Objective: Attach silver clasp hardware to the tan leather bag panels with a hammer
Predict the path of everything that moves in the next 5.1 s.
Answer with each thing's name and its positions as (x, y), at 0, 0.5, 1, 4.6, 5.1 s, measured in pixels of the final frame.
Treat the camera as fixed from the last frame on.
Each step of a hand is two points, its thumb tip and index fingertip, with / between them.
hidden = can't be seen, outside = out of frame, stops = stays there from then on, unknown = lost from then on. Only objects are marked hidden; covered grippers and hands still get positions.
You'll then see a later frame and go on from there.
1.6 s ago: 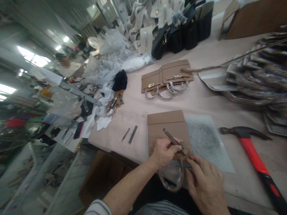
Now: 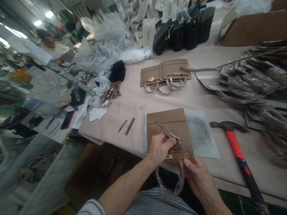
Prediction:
tan leather bag panel with wrapped handles: (170, 136) (169, 136) (169, 135) (157, 128) (157, 128)
round metal setting punch: (168, 134) (167, 133) (168, 134) (173, 136) (177, 140)
left hand: (177, 138)/(177, 138) (177, 139)/(177, 140) (178, 141)/(178, 140) (173, 142)/(173, 142) (174, 142)/(175, 143)

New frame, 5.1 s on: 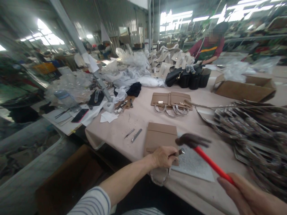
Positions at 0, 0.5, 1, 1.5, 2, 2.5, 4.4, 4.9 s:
red-handled claw hammer: hidden (230, 156) (224, 166) stops
round metal setting punch: (180, 153) (178, 149) (177, 152) (154, 120) (126, 127) stops
left hand: (175, 157)/(176, 157) (175, 156)/(176, 156) (177, 156)/(178, 156) (161, 124)/(161, 126) (126, 131)/(125, 134) (148, 152)/(150, 148) unknown

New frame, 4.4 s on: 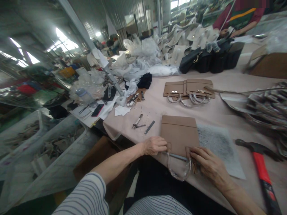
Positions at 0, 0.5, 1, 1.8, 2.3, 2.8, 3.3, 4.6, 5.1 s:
flat steel chisel punch: (149, 127) (149, 127) (150, 125) (151, 126) (170, 137) (171, 140) (171, 141) (171, 141) (172, 143)

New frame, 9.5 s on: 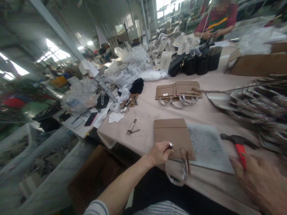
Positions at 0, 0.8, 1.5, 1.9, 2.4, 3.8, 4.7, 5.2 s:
left hand: (172, 151)/(174, 149) (169, 148)/(170, 146) (170, 145)/(172, 145) stops
right hand: (231, 157)/(235, 159) (184, 151)/(184, 142) stops

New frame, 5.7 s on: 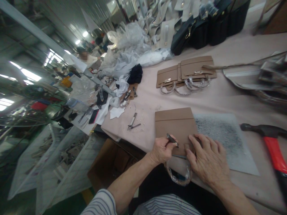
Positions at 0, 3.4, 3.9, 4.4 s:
red-handled claw hammer: (275, 155) hidden hidden (268, 152)
flat steel chisel punch: (172, 140) (179, 139) (178, 142) (176, 142)
left hand: (175, 143)/(177, 143) (180, 145)/(180, 143) (179, 146)/(179, 144) (181, 147)/(179, 144)

